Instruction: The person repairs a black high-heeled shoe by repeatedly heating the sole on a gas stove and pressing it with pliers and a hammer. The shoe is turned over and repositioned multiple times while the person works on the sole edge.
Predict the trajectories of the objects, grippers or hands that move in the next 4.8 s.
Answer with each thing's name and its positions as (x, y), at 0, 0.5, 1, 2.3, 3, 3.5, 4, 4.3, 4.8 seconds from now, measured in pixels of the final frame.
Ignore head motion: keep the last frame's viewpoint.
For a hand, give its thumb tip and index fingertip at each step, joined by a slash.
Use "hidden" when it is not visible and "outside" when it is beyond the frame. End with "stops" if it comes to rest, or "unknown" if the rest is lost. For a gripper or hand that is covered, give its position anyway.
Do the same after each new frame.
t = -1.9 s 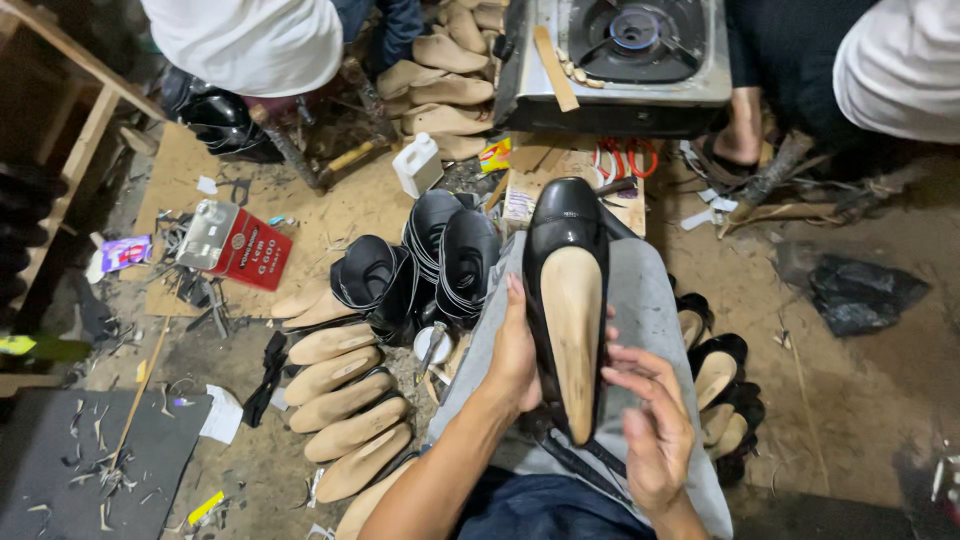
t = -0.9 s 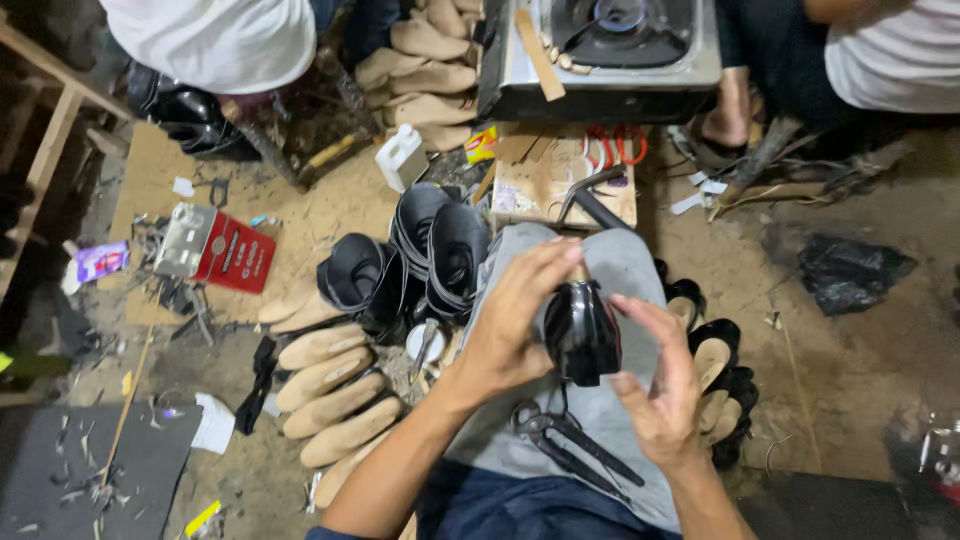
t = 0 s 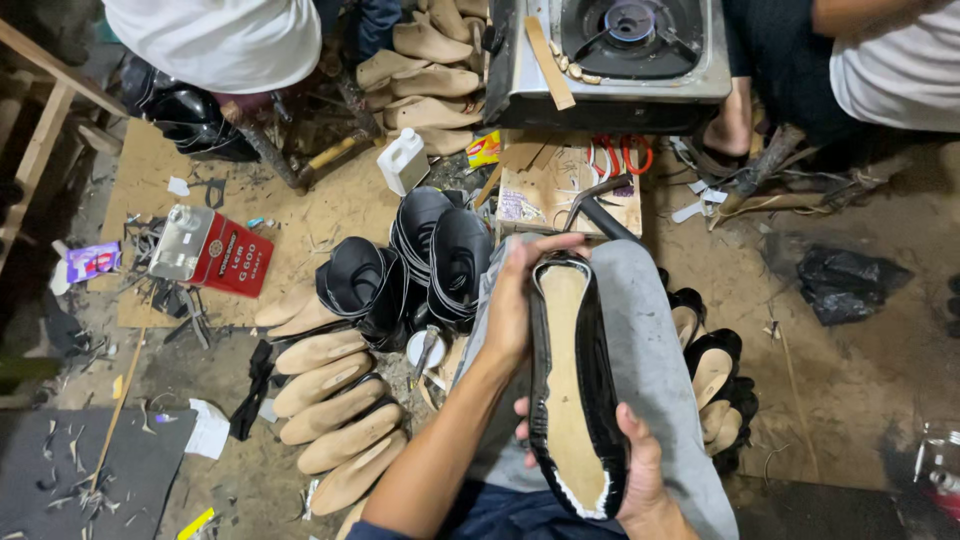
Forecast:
black shoe on a wooden last: (573, 384) (561, 366) (702, 76) (694, 18) outside (686, 23) (570, 325) (548, 353) (537, 317)
black-handled pliers: (524, 417) (524, 417) (524, 417) (524, 417) (524, 417) (524, 417) (524, 417) (527, 434) (531, 455)
left hand: (526, 246)/(577, 246) (545, 258)/(565, 232) (555, 287)/(564, 270) (547, 286)/(565, 273) (547, 285)/(564, 273) (544, 284)/(561, 274) (550, 275)/(533, 243) (551, 301)/(537, 257) (559, 286)/(534, 205)
right hand: (633, 402)/(546, 381) (610, 383)/(536, 365) (721, 45)/(675, 73) outside/(675, 13) (681, 36)/outside (677, 2)/(673, 32) (616, 311)/(550, 318) (590, 382)/(567, 375) (539, 463)/(546, 441)

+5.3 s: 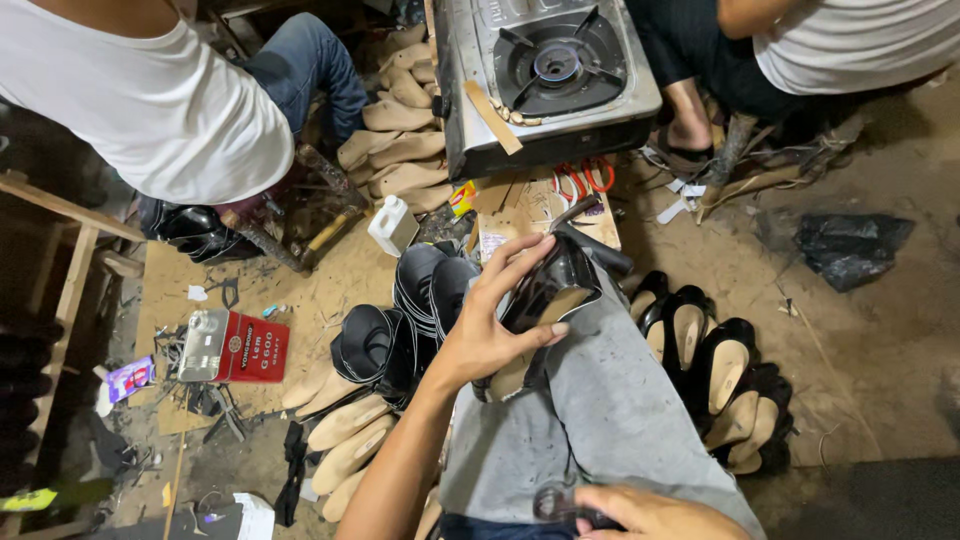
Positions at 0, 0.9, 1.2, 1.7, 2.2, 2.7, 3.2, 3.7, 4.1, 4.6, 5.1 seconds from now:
black shoe on a wooden last: (537, 315) (561, 349) (546, 360) (544, 359) (541, 357) (538, 357) (533, 365) (525, 374) (522, 379) (514, 389) (506, 393)
black-handled pliers: (573, 509) (628, 307) (618, 301) (614, 301) (607, 303) (598, 308) (555, 319) (539, 335) (532, 353) (523, 367) (529, 379)
left hand: (562, 338)/(551, 241) (581, 301)/(592, 253) (587, 284)/(602, 245) (585, 288)/(598, 249) (575, 289)/(586, 256) (567, 294)/(573, 258) (519, 319)/(517, 288) (501, 335)/(501, 307) (495, 341)/(495, 317) (486, 354)/(487, 333) (483, 364)/(496, 342)
right hand: (591, 534)/(577, 508) (650, 342)/(656, 326) (659, 339)/(651, 323) (645, 335)/(645, 320) (615, 332)/(634, 316) (599, 338)/(620, 326) (580, 344)/(587, 327) (566, 358)/(571, 341) (547, 376)/(556, 356) (534, 396)/(550, 381) (529, 405)/(538, 403)

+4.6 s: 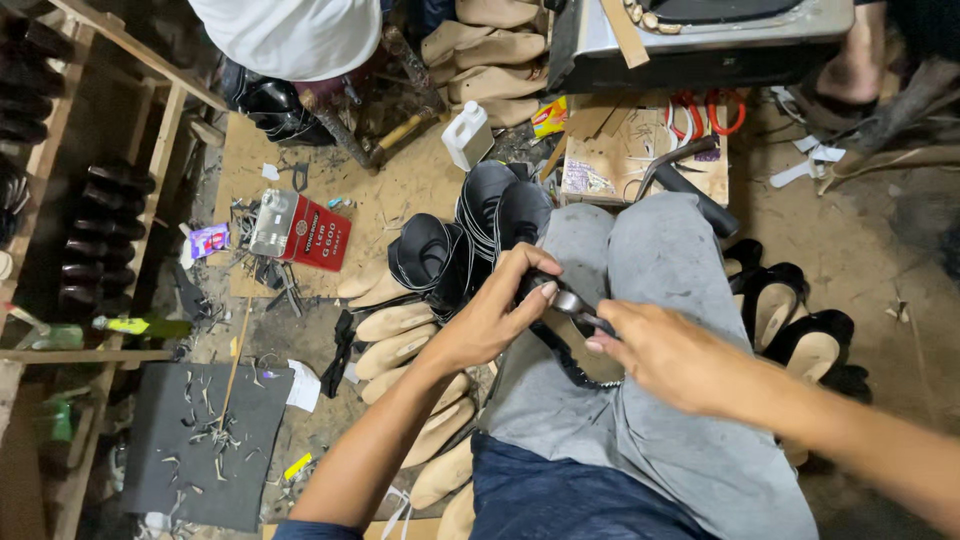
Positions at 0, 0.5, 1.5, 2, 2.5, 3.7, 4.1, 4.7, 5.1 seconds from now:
black shoe on a wooden last: (570, 333) (561, 335) (565, 338) (564, 314) (587, 301) (582, 313) (576, 315) (648, 293) (653, 289)
black-handled pliers: (585, 314) (589, 327) (571, 360) (600, 343) (559, 286) (572, 358) (560, 369) (599, 465) (599, 465)
cobbler's hammer: (684, 187) (684, 187) (684, 187) (684, 187) (684, 187) (684, 187) (684, 187) (680, 187) (694, 167)
left hand: (549, 292)/(554, 270) (543, 301)/(561, 282) (536, 328)/(552, 305) (507, 287)/(522, 254) (518, 305)/(528, 272) (526, 335)/(542, 294) (524, 341)/(538, 300) (597, 311)/(568, 233) (602, 319)/(569, 247)
right hand: (589, 345)/(609, 334) (582, 352)/(590, 352) (564, 384)/(578, 375) (575, 374)/(585, 364) (543, 314)/(567, 300) (575, 387)/(585, 380) (560, 401)/(561, 380) (695, 195)/(710, 176) (693, 191)/(705, 166)

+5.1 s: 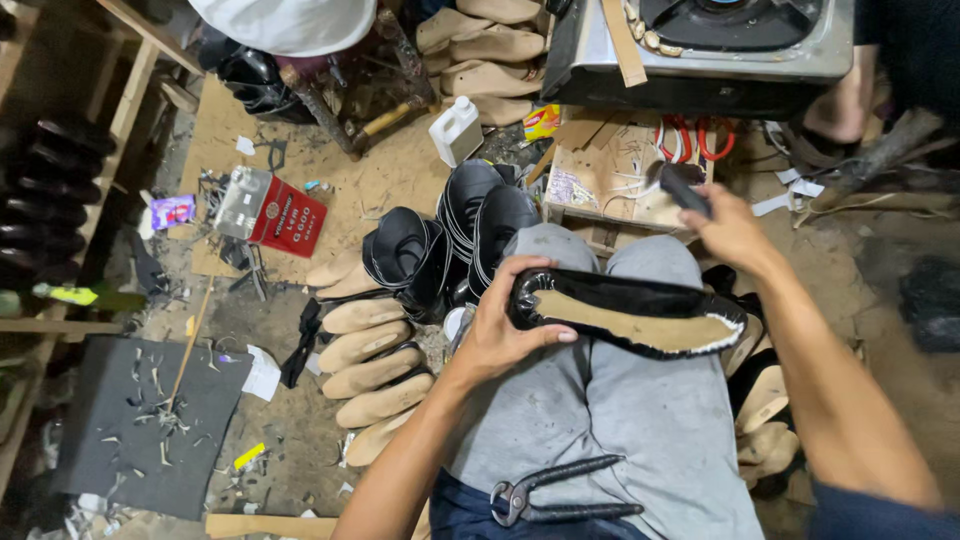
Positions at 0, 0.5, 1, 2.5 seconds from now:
black shoe on a wooden last: (627, 314) (652, 305) (650, 305) (662, 303)
cobbler's hammer: (679, 189) (722, 367) (643, 317) (678, 380)
left hand: (574, 338)/(548, 262) (599, 324)/(568, 252) (596, 327)/(564, 255) (601, 320)/(568, 255)
right hand: (676, 213)/(690, 189) (663, 379)/(660, 364) (629, 350)/(634, 335) (614, 361)/(626, 344)

